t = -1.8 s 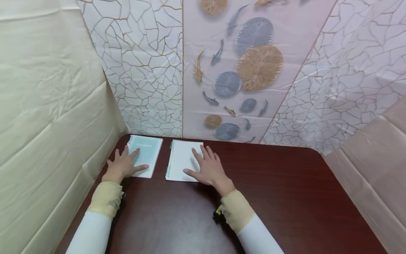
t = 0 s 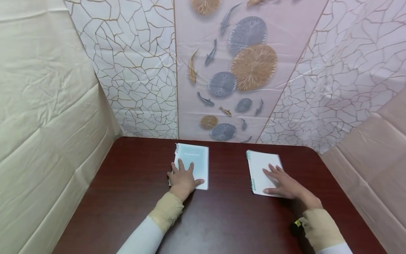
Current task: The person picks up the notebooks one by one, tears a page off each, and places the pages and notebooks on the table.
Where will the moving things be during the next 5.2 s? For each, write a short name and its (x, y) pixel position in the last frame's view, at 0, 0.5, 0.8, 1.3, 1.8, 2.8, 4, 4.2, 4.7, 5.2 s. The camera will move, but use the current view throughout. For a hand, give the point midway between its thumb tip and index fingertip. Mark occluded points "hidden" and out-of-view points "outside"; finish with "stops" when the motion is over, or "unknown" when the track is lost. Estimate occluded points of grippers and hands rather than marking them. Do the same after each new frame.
light blue spiral notebook: (191, 166) (191, 166) (191, 166) (190, 166) (189, 165) (189, 164) (189, 162) (188, 162) (175, 162) (175, 164)
left hand: (202, 171) (202, 170) (198, 167) (200, 178) (198, 178) (196, 178) (190, 154) (183, 152) (155, 152) (149, 162)
right hand: (267, 179) (270, 175) (259, 158) (220, 158) (213, 169) unknown

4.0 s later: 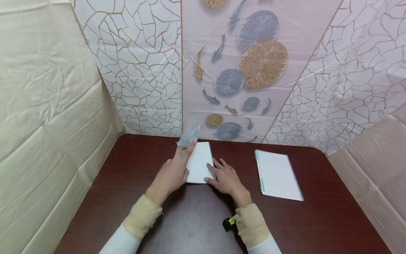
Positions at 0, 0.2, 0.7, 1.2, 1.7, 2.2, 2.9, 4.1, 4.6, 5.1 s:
light blue spiral notebook: (194, 162) (192, 162) (180, 162) stops
left hand: (194, 153) (187, 151) (159, 151) (152, 161) (151, 165) (180, 156) (191, 163) (192, 163) unknown

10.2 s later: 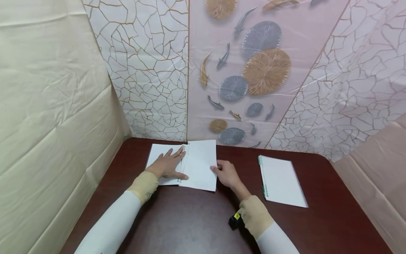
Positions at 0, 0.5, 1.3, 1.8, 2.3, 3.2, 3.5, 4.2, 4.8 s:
white notebook page: (200, 165) (202, 167) (204, 168) (211, 174) (213, 167) (232, 166) stops
right hand: (215, 167) (215, 169) (217, 174) (224, 175) (227, 168) (245, 166) (247, 169) (245, 167) (225, 154)

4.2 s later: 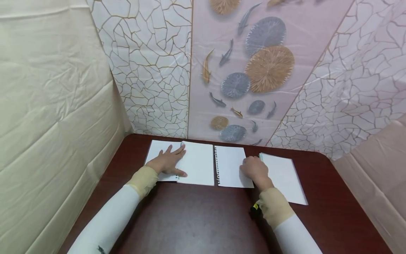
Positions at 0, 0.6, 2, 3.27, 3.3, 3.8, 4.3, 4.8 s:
right hand: (246, 165) (226, 151) (206, 171) stops

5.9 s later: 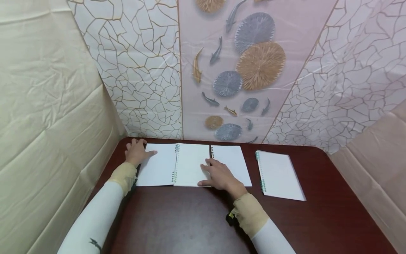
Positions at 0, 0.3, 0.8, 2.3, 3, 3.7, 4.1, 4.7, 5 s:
light blue spiral notebook: (176, 164) (176, 165) (176, 165) (187, 164) (191, 163) (193, 164) stops
left hand: (155, 146) (155, 147) (155, 147) (183, 132) (207, 149) (212, 160) (212, 161) (210, 152) (207, 139)

